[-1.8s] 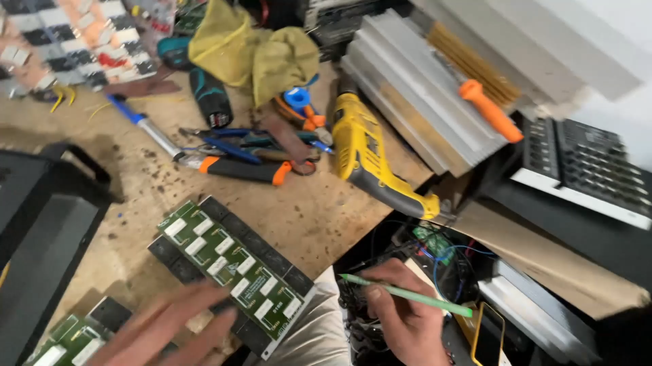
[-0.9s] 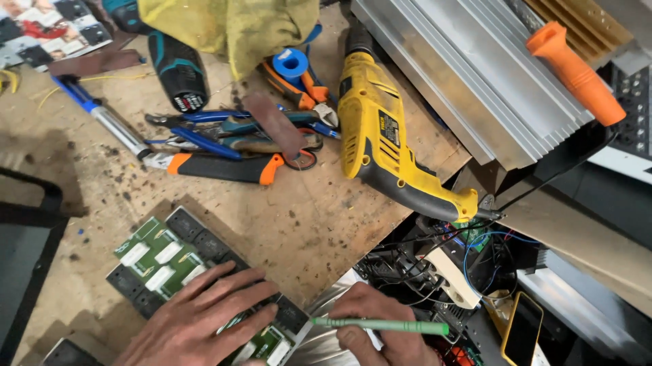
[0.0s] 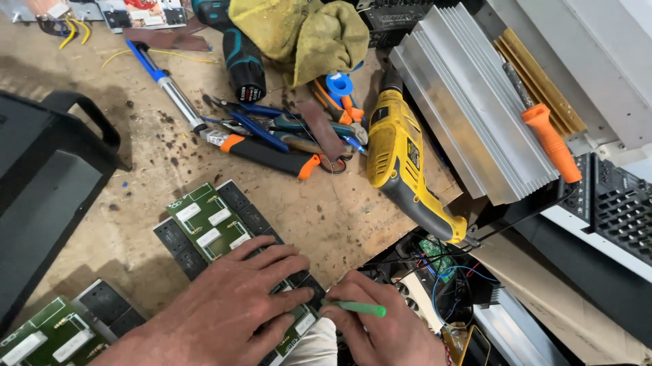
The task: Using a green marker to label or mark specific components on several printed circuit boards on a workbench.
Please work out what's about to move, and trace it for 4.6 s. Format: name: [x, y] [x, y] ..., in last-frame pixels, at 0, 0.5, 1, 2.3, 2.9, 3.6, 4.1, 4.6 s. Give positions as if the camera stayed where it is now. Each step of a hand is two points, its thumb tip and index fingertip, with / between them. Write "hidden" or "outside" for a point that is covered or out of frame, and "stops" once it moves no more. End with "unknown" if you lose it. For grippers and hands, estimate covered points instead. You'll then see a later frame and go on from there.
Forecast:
green marker pen: [354, 306] [350, 307] [345, 291] [355, 308] [357, 316] [353, 302] [354, 302] [357, 308]
right hand: [324, 307]/[330, 301] [324, 307]/[327, 305] [310, 303]/[335, 303] [330, 306]/[325, 307] [327, 310]/[322, 306] [323, 309]/[325, 304] [325, 306]/[325, 310] [333, 305]/[324, 307]

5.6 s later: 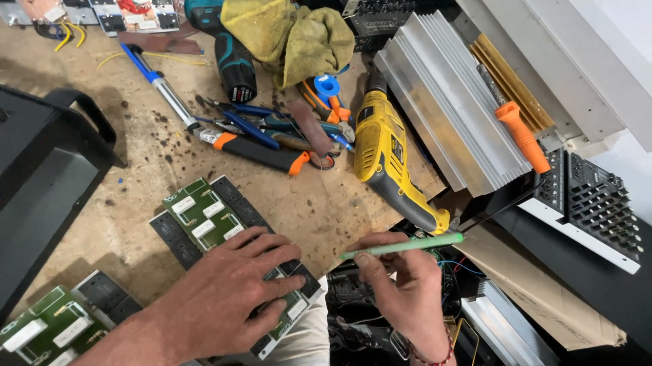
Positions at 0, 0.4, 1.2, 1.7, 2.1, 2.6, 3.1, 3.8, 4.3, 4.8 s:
green marker pen: [401, 247] [393, 262] [358, 246] [340, 254] [325, 258] [320, 268] [326, 274] [326, 269] stops
left hand: [286, 296]/[305, 283] [286, 293]/[305, 281] [288, 287]/[301, 279] [291, 287]/[300, 280] [280, 290]/[298, 280] [278, 291]/[288, 290] [278, 294]/[291, 290] [278, 298]/[292, 291] [282, 296]/[293, 291] [283, 293]/[296, 286]
right hand: [357, 258]/[356, 250] [367, 262]/[352, 255] [330, 246]/[326, 249] [315, 260]/[313, 256] [295, 265]/[306, 258] [296, 269]/[295, 268] [306, 271]/[294, 274] [303, 269]/[301, 272] [307, 271]/[303, 269] [301, 274]/[304, 265]

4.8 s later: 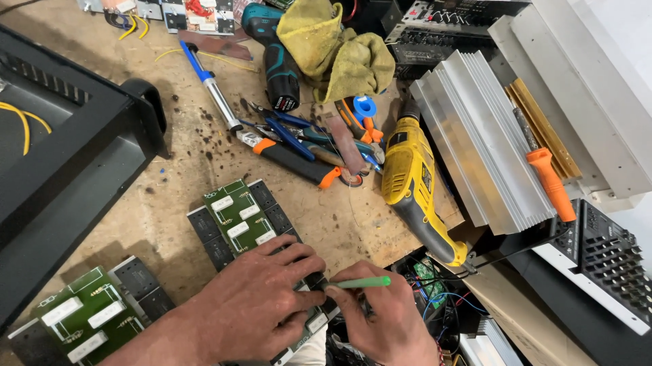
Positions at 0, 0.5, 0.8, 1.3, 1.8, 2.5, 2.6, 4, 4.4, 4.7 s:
green marker pen: [357, 284] [355, 276] [356, 288] [357, 287] [430, 284] [400, 266] [400, 257] [347, 272] [345, 280] [344, 274]
left hand: [311, 307]/[321, 301] [310, 307]/[318, 302] [308, 307]/[315, 303] [310, 309]/[320, 302] [309, 308]/[323, 302] [321, 293]/[327, 269] [322, 293]/[328, 265] [302, 305]/[302, 274] [303, 305]/[298, 275] [303, 305]/[296, 277]
right hand: [330, 291]/[334, 282] [328, 288]/[330, 279] [337, 288]/[326, 283] [330, 290]/[330, 287] [385, 281]/[386, 272] [367, 263]/[364, 260] [370, 255]/[366, 254] [325, 264]/[323, 265] [318, 274]/[321, 275] [317, 274]/[318, 273]

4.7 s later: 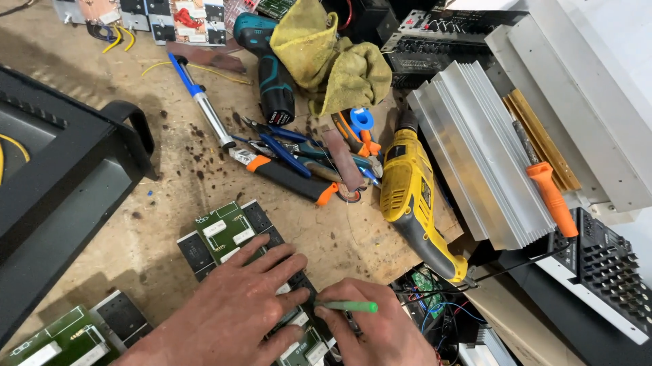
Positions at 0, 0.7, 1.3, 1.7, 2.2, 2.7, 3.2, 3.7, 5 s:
green marker pen: [345, 305] [347, 299] [349, 299] [351, 300] [359, 272] [345, 273] [336, 280] [333, 278] [338, 275]
left hand: [302, 337]/[294, 304] [303, 334]/[294, 305] [304, 339]/[295, 303] [302, 336]/[297, 302] [300, 335]/[299, 302] [298, 331]/[300, 310] [301, 332]/[289, 317] [303, 330]/[292, 316] [304, 328]/[297, 314]
right hand: [317, 306]/[318, 304] [315, 307]/[319, 301] [317, 305]/[322, 298] [321, 306]/[322, 298] [329, 280]/[325, 275] [318, 281]/[315, 275] [311, 286]/[311, 282] stops

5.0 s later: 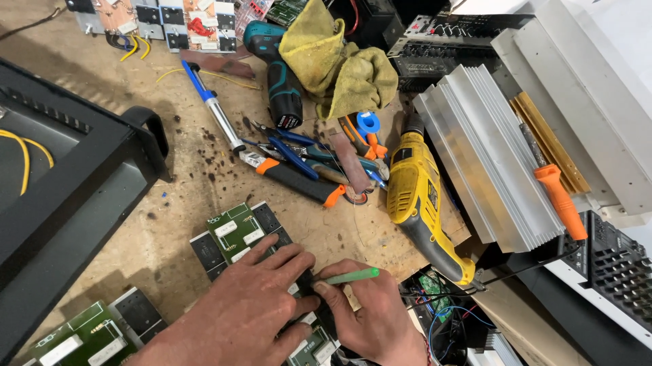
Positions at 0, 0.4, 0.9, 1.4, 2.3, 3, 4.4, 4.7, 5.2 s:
green marker pen: [345, 278] [372, 271] [353, 274] [340, 272] [341, 268] [343, 266] [325, 245] stops
left hand: [313, 330]/[306, 316] [312, 330]/[312, 313] [299, 302]/[292, 279] stops
right hand: [320, 285]/[320, 280] [338, 278]/[334, 280] [325, 279]/[325, 275] [316, 280]/[314, 271] [316, 277]/[316, 272] [316, 275]/[320, 271] [302, 257]/[306, 257] [300, 257]/[306, 259] [301, 256]/[308, 254]

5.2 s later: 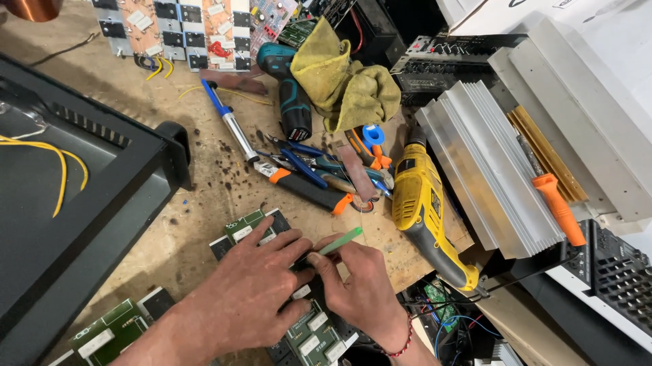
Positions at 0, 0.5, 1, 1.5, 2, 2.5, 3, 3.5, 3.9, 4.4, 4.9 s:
green marker pen: [334, 244] [337, 246] [336, 245] [366, 234] [334, 238] [325, 242] [329, 237] [328, 237] [331, 237] [332, 236] [336, 231]
left hand: [308, 304]/[303, 278] [308, 303]/[305, 280] [307, 306]/[304, 279] [306, 295]/[311, 267] [291, 272]/[295, 253] [291, 276]/[286, 256] [291, 277]/[288, 254] stops
right hand: [312, 257]/[318, 255] [314, 257]/[319, 256] [312, 255]/[319, 258] [333, 242]/[334, 244] [312, 248]/[316, 250] [305, 251]/[310, 250] [307, 249]/[312, 251] [306, 248]/[313, 249] [308, 248]/[314, 248] [309, 248]/[315, 252] [306, 243]/[311, 246]

